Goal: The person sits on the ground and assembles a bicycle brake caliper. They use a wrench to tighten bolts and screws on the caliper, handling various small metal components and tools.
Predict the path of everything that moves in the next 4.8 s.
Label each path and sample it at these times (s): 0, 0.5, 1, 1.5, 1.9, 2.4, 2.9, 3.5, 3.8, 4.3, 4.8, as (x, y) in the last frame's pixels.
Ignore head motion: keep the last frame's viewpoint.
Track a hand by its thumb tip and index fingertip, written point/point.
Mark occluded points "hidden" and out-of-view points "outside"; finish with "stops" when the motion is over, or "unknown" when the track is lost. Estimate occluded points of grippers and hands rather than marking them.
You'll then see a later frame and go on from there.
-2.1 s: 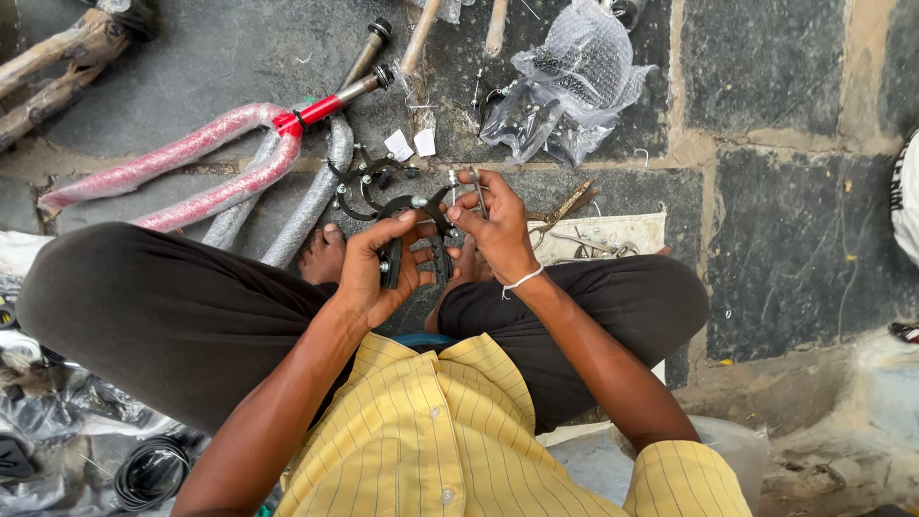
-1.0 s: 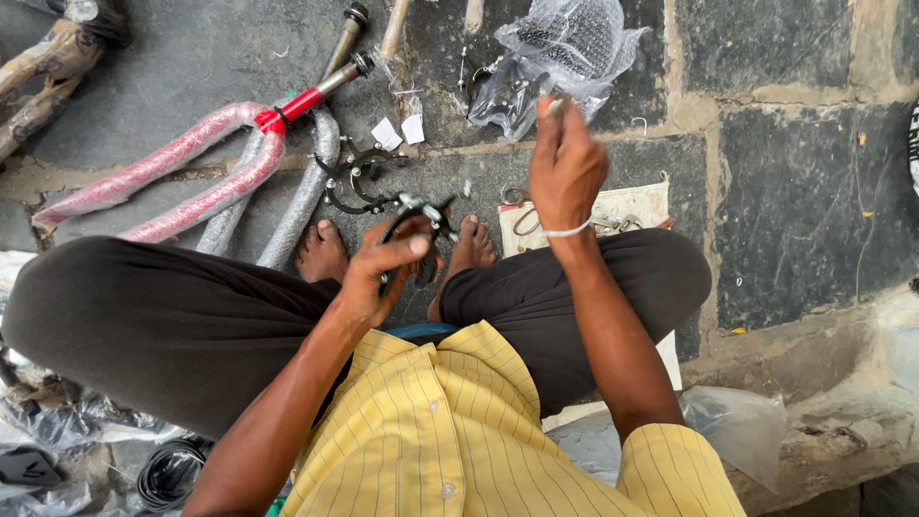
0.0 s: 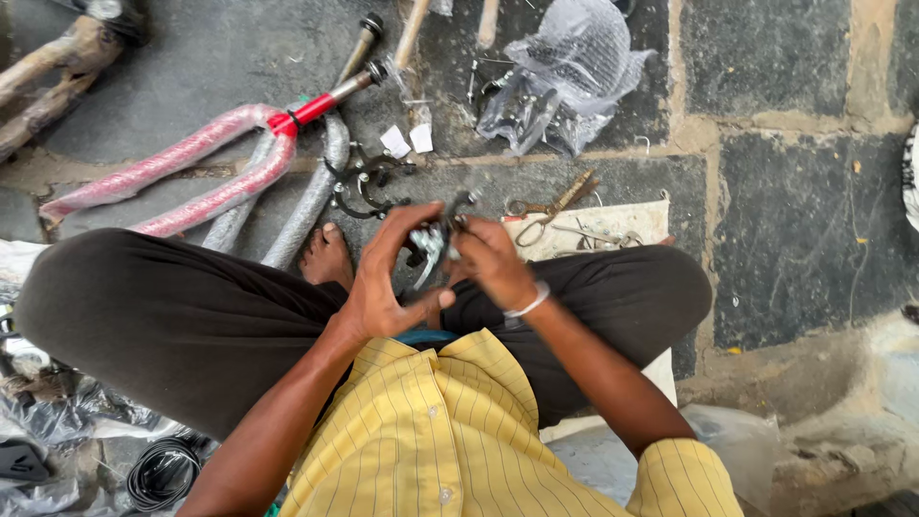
black bicycle brake caliper: (431, 251) (441, 260) (448, 260) (448, 259) (449, 259) (446, 260) (442, 259) (457, 277) (460, 289) (464, 292) (436, 295)
small steel wrench: (459, 225) (495, 214) (490, 198) (496, 197) (495, 201) (493, 207) (484, 201) (524, 205) (553, 244) (635, 351) (533, 270)
left hand: (455, 297)/(439, 209) (456, 295)/(444, 226) (459, 297)/(450, 229) (460, 296)/(449, 227) (460, 296)/(450, 228) (458, 292)/(446, 227) (459, 294)/(448, 226) (456, 300)/(446, 237) (438, 317)/(439, 279) (413, 359)/(439, 303) (445, 334)/(431, 254)
right hand: (453, 235)/(452, 249) (480, 214)/(485, 201) (478, 197)/(505, 218) (482, 197)/(511, 220) (484, 196)/(505, 223) (491, 211)/(491, 210) (468, 204)/(500, 225) (502, 195)/(509, 205) (546, 282)/(550, 269) (520, 298)/(518, 297) (513, 277)/(503, 291)

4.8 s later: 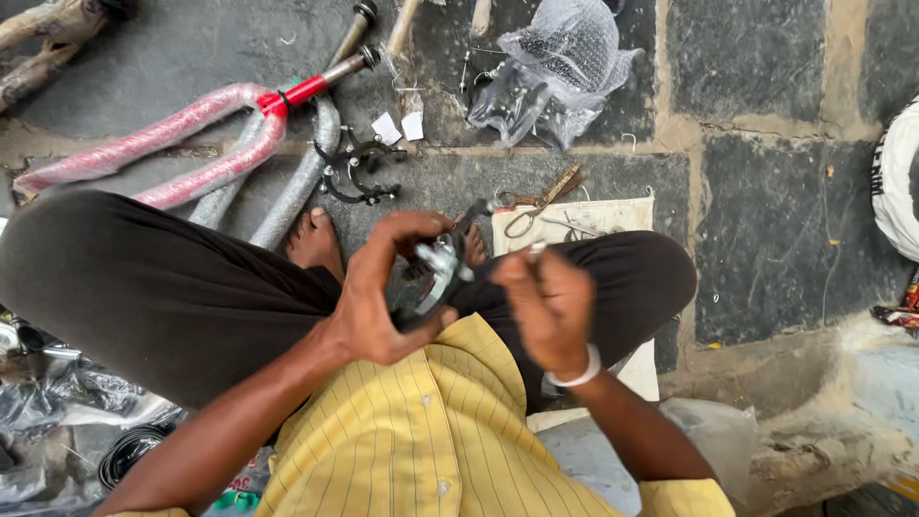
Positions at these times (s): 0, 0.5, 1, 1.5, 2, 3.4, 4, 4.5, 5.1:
black bicycle brake caliper: (438, 273) (443, 271) (427, 236) (436, 246) (446, 241) (443, 239) (445, 243) (476, 251) (405, 227)
small steel wrench: (534, 253) (470, 274) (540, 195) (539, 185) (538, 173) (468, 242) (467, 252) (539, 184) (434, 222)
left hand: (445, 312)/(434, 231) (451, 324)/(440, 233) (440, 273)/(433, 232) (449, 284)/(443, 246) (453, 284)/(450, 250) (433, 284)/(453, 212) (439, 334)/(451, 207) (421, 284)/(438, 226) (395, 205)/(425, 198)
right hand: (515, 258)/(504, 273) (472, 255)/(473, 239) (549, 210)/(514, 207) (476, 226)/(483, 215) (492, 218)/(489, 210) (478, 252)/(476, 251) (485, 254)/(464, 283) (522, 182)/(496, 191) (439, 232)/(438, 221)

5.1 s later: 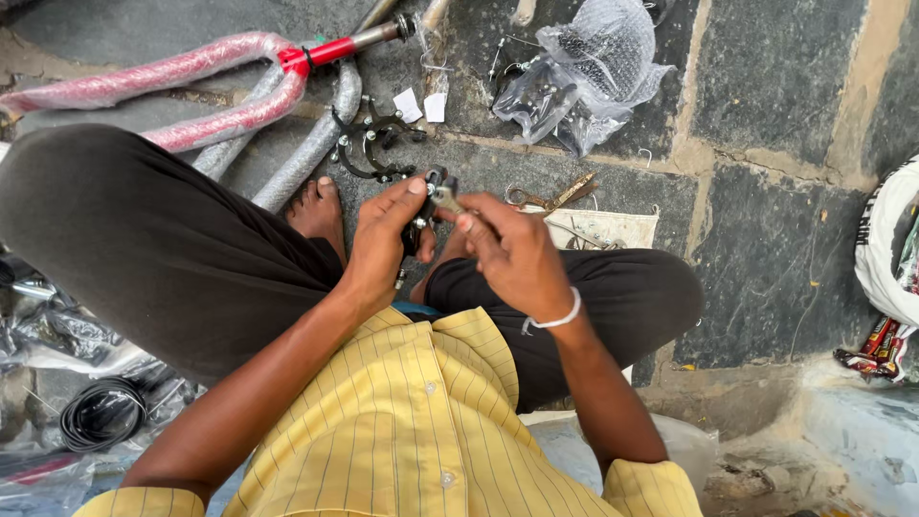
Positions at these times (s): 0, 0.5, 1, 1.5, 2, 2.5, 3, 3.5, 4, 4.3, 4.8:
black bicycle brake caliper: (424, 208) (445, 209) (432, 188) (434, 196) (406, 231) (398, 247) (406, 185) (393, 170) (394, 163) stops
small steel wrench: (457, 207) (462, 227) (454, 173) (457, 191) (459, 205) (437, 221) (437, 158) (432, 147) (454, 137) (442, 148) (446, 167)
left hand: (418, 185)/(447, 181) (441, 216)/(451, 184) (409, 136)/(460, 163) (393, 142)/(436, 215) (367, 149)/(406, 167) (384, 170)/(418, 203) (387, 111)/(427, 153) (365, 95)/(410, 138) (362, 100)/(417, 136) (380, 106)/(428, 143) (369, 105)/(423, 137)
right hand: (462, 218)/(460, 207) (466, 237)/(466, 241) (450, 176)/(454, 156) (455, 187)/(454, 168) (439, 214)/(453, 194) (428, 228)/(430, 210) (425, 166)/(440, 157) (412, 147)/(422, 130) (448, 145)/(439, 135) (481, 149)/(453, 136) (451, 183)/(451, 177)

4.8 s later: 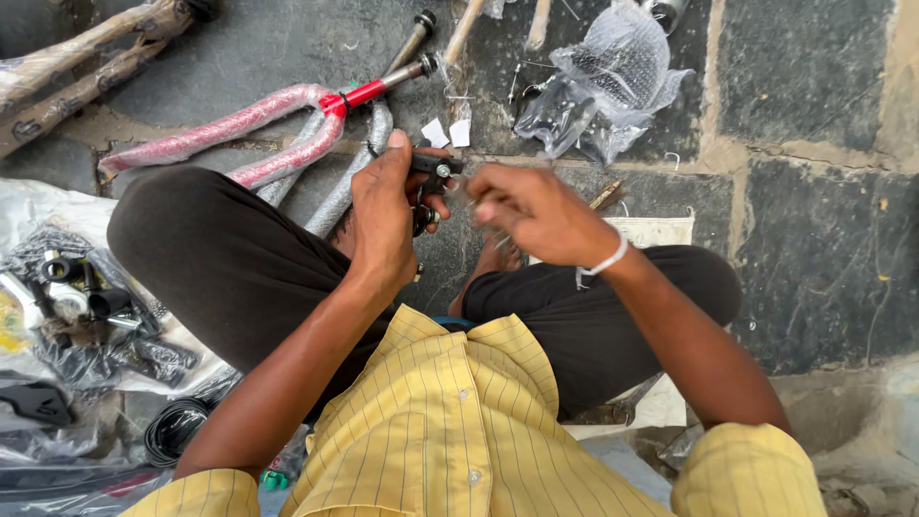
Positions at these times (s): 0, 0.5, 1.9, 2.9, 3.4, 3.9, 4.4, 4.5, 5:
black bicycle brake caliper: (427, 187) (444, 201) (460, 213) (440, 205) (431, 185) (448, 178) (445, 200) (452, 205) (451, 216)
small steel wrench: (467, 187) (472, 177) (493, 199) (476, 198) (468, 203) (460, 207) (464, 196) (469, 200) (471, 208)
left hand: (397, 139)/(445, 163) (427, 151)/(462, 181) (453, 160)/(478, 194) (428, 157)/(453, 186) (365, 115)/(415, 135) (424, 148)/(454, 166) (433, 157)/(457, 184) (444, 165)/(460, 198) (437, 170)/(460, 209)
right hand: (472, 201)/(472, 196) (517, 150)/(485, 154) (516, 196)/(521, 186) (465, 199)/(487, 204) (493, 172)/(486, 178) (453, 217)/(462, 200) (475, 209)/(472, 226) (481, 208)/(479, 212) (504, 204)/(492, 185)

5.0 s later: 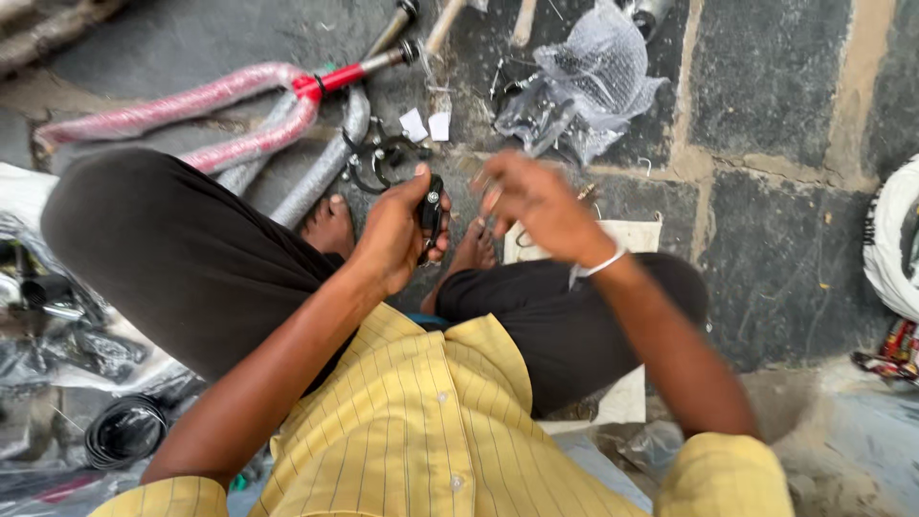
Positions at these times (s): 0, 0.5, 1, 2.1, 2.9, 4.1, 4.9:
black bicycle brake caliper: (431, 213) (433, 221) (434, 235) (327, 145) (294, 148) (255, 137) (259, 181)
small steel wrench: (453, 205) (454, 212) (459, 204) (374, 126) (311, 115) (295, 221) (291, 154)
left hand: (418, 165)/(441, 205) (425, 172)/(438, 209) (431, 180)/(449, 214) (321, 142)/(337, 91) (264, 112)/(298, 114) (235, 132)/(266, 120) (184, 122)/(286, 146)
right hand: (487, 203)/(475, 183) (469, 223)/(463, 242) (445, 219)/(466, 187) (346, 141)/(355, 117) (312, 139)/(313, 110) (282, 219)/(298, 204) (270, 168)/(268, 144)

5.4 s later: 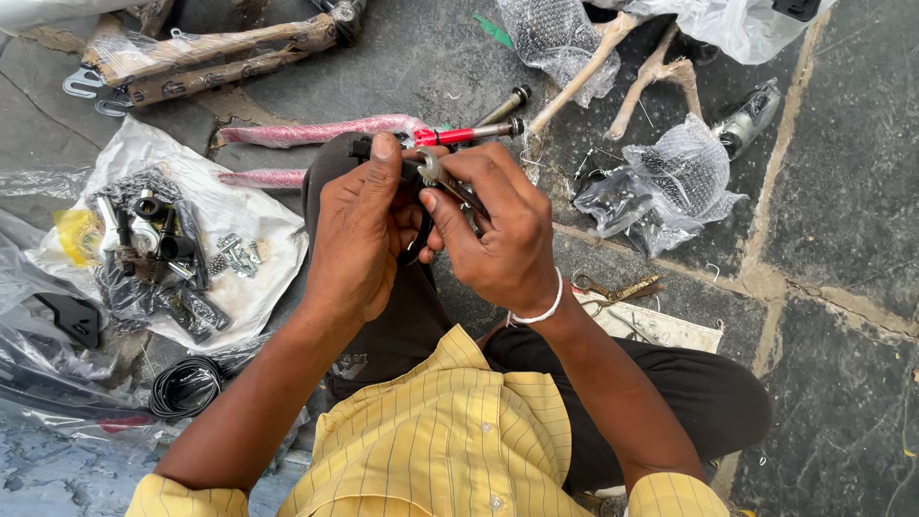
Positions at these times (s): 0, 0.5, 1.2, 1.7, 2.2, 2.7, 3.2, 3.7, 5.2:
black bicycle brake caliper: (412, 194) (414, 202) (428, 208) (427, 208) (430, 212) (416, 209) (413, 212) (410, 211) (423, 218)
small steel wrench: (451, 185) (458, 171) (479, 176) (454, 186) (447, 183) (480, 178) (440, 190) (487, 188) (458, 188)
left hand: (377, 141)/(440, 162) (373, 149)/(441, 168) (389, 161)/(448, 179) (388, 158)/(448, 174) (392, 161)/(446, 175) (375, 161)/(440, 180) (384, 164)/(441, 187) (376, 163)/(438, 174) (395, 168)/(452, 183)
right hand: (434, 193)/(439, 179) (506, 151)/(474, 151) (491, 172)/(487, 175) (476, 170)/(473, 174) (509, 160)/(492, 158) (514, 170)/(509, 164) (484, 179)/(481, 152) (510, 191)/(527, 187) (469, 203)/(504, 175)

